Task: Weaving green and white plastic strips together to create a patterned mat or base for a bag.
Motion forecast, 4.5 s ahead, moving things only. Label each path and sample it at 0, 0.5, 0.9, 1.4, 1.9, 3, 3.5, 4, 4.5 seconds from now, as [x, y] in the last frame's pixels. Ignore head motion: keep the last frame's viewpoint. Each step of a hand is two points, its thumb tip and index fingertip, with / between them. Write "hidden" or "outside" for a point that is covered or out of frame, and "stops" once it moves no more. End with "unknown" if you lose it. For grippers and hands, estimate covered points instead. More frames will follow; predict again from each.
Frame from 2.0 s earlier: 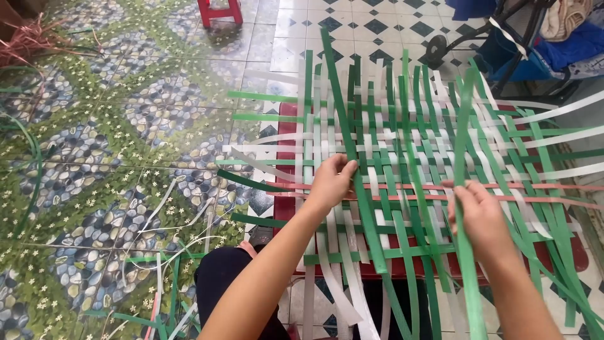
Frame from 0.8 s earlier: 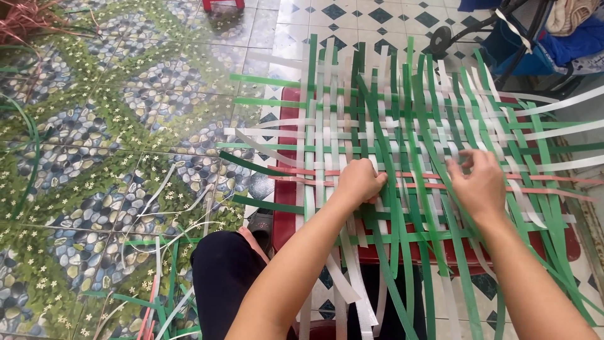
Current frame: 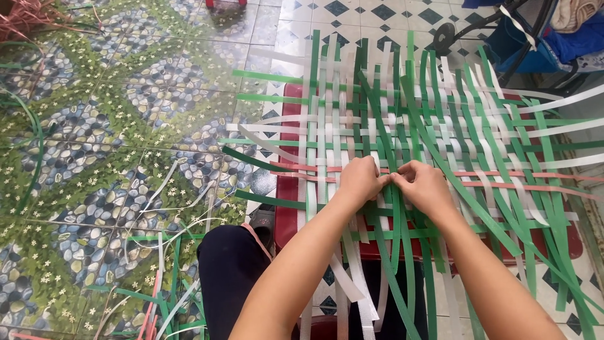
dark green plastic strip: [390, 174] [393, 157] [389, 149] [384, 149] [388, 166] [376, 174] stops
green plastic strip: [442, 170] [442, 170] [442, 170] [442, 170] [442, 170] [442, 170] [442, 170] [442, 170] [435, 158]
light green plastic strip: [415, 154] [399, 161] [402, 154] [453, 142] [426, 162] [410, 168] stops
long light green plastic strip: hidden hidden hidden hidden hidden [433, 157] [445, 163] [470, 178] [453, 161]
left hand: [390, 178]/[378, 181] [386, 159]/[382, 179] [396, 133]/[392, 142] [391, 132]/[390, 132] [398, 147]/[383, 137] [378, 162]/[369, 151] [387, 170]/[367, 158] stops
right hand: [393, 176]/[399, 173] [393, 169]/[396, 171] [398, 167]/[400, 166] [450, 145]/[434, 154] [423, 161]/[414, 162] [421, 173]/[432, 167] [447, 174]/[442, 161] [458, 162]/[466, 160] [429, 165]/[431, 165]

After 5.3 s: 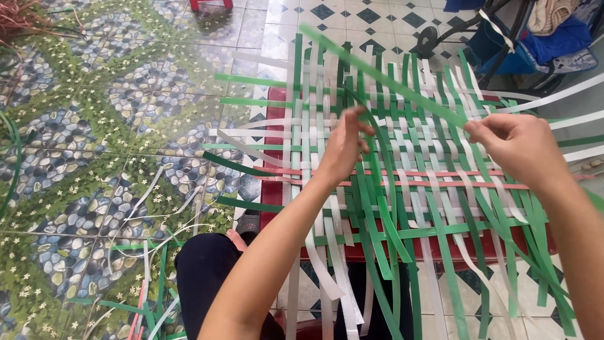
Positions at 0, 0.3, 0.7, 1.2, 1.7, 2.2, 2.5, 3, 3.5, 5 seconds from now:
green plastic strip: [386, 161] [386, 161] [386, 161] [386, 161] [383, 169] [374, 172] [375, 179] [374, 179] [376, 183] [401, 175]
light green plastic strip: [377, 172] [377, 172] [377, 172] [375, 176] [371, 172] [365, 171] [368, 172] [367, 169] [362, 167] [374, 169]
long light green plastic strip: [458, 121] [449, 138] [456, 144] [490, 135] [477, 145] [471, 151] [467, 144] [456, 130] [421, 142] [433, 164]
left hand: [347, 115]/[366, 108] [374, 114]/[362, 99] [419, 150]/[402, 152] [381, 172]/[375, 155] [397, 208]/[401, 173] [388, 204]/[394, 187] [385, 202]/[385, 188] [382, 210]/[393, 204] [373, 206]/[392, 208] [358, 179]/[354, 155]
right hand: [468, 125]/[467, 143] [490, 155]/[492, 159] [467, 153]/[466, 162] [472, 124]/[490, 134] [456, 140]/[465, 155] [458, 143]/[487, 168] [453, 135]/[487, 155] [433, 113]/[444, 143] [395, 133]/[392, 136] [405, 151]/[416, 168]

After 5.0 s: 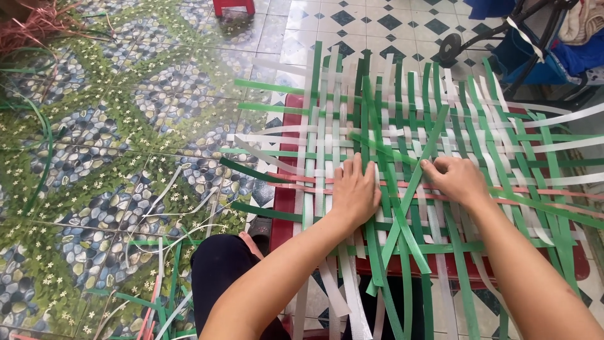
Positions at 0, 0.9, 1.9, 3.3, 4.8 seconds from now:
green plastic strip: [412, 187] [412, 187] [412, 187] [413, 194] [423, 178]
long light green plastic strip: [453, 178] [464, 182] [462, 179] [455, 178] [432, 124]
left hand: [373, 189]/[370, 164] [360, 169]/[352, 159] [350, 160]/[350, 165] [370, 155]/[362, 135] [342, 148]/[353, 136]
right hand: [423, 163]/[434, 180] [438, 164]/[444, 183] [435, 159]/[442, 182] [416, 158]/[422, 155] [413, 155]/[417, 140]

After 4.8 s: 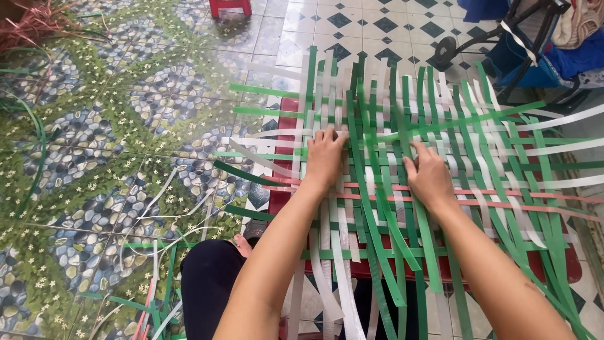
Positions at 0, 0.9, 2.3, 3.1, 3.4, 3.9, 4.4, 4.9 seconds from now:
dark green plastic strip: [363, 194] [363, 196] [343, 195] stops
green plastic strip: [415, 184] [399, 182] [384, 186] [375, 181] [381, 183] [380, 178] [384, 182] [382, 186]
light green plastic strip: [378, 179] [378, 179] [380, 184] [380, 179] [359, 182] stops
long light green plastic strip: [425, 129] [419, 136] [418, 135] [417, 134] stops
left hand: [336, 153]/[347, 140] [374, 160]/[381, 142] [352, 157]/[357, 137] [350, 154]/[352, 138] [348, 148]/[353, 139] stops
right hand: [406, 160]/[410, 145] [395, 156]/[397, 145] [374, 162]/[391, 141] [367, 163]/[373, 149] [372, 161]/[380, 148] [367, 153]/[377, 150] [362, 151]/[377, 150] [369, 155]/[380, 155]

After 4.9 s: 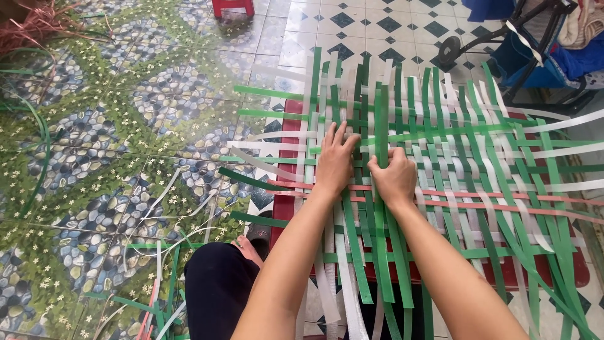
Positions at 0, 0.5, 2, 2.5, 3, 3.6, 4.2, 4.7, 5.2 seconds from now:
dark green plastic strip: [347, 198] [347, 197] [351, 196] [348, 196] [348, 188] [351, 186] [346, 182] stops
green plastic strip: [387, 189] [379, 187] [373, 191] [366, 191] [365, 183] [366, 181] [361, 177] stops
light green plastic strip: [378, 200] [378, 200] [378, 200] [359, 191] stops
left hand: [349, 153]/[359, 139] [349, 152]/[357, 141] [348, 157]/[347, 140] [353, 159]/[350, 142] [356, 150]/[355, 133] [355, 143]/[354, 127] [238, 191]/[229, 157] [194, 315]/[166, 294] [199, 320]/[160, 301]
right hand: [374, 158]/[386, 158] [362, 159]/[374, 156] [363, 150]/[367, 150] [360, 151]/[358, 144] [361, 151]/[360, 137] [378, 149]/[374, 133] [543, 219]/[539, 196] unknown

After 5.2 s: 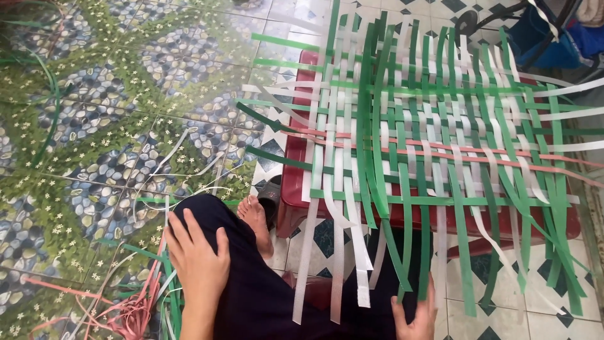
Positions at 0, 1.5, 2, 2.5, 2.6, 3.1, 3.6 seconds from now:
left hand: [221, 232]/[186, 212] [143, 246]/[147, 240] [163, 238]/[168, 232] [162, 239]/[167, 231] [164, 235]/[169, 227] [167, 234]/[173, 226] [193, 226]/[198, 218]
right hand: [395, 299]/[425, 275] [395, 281]/[402, 256] [396, 282]/[403, 259] [392, 279]/[412, 253] [390, 278]/[409, 250] [391, 277]/[409, 247] [388, 277]/[404, 247]

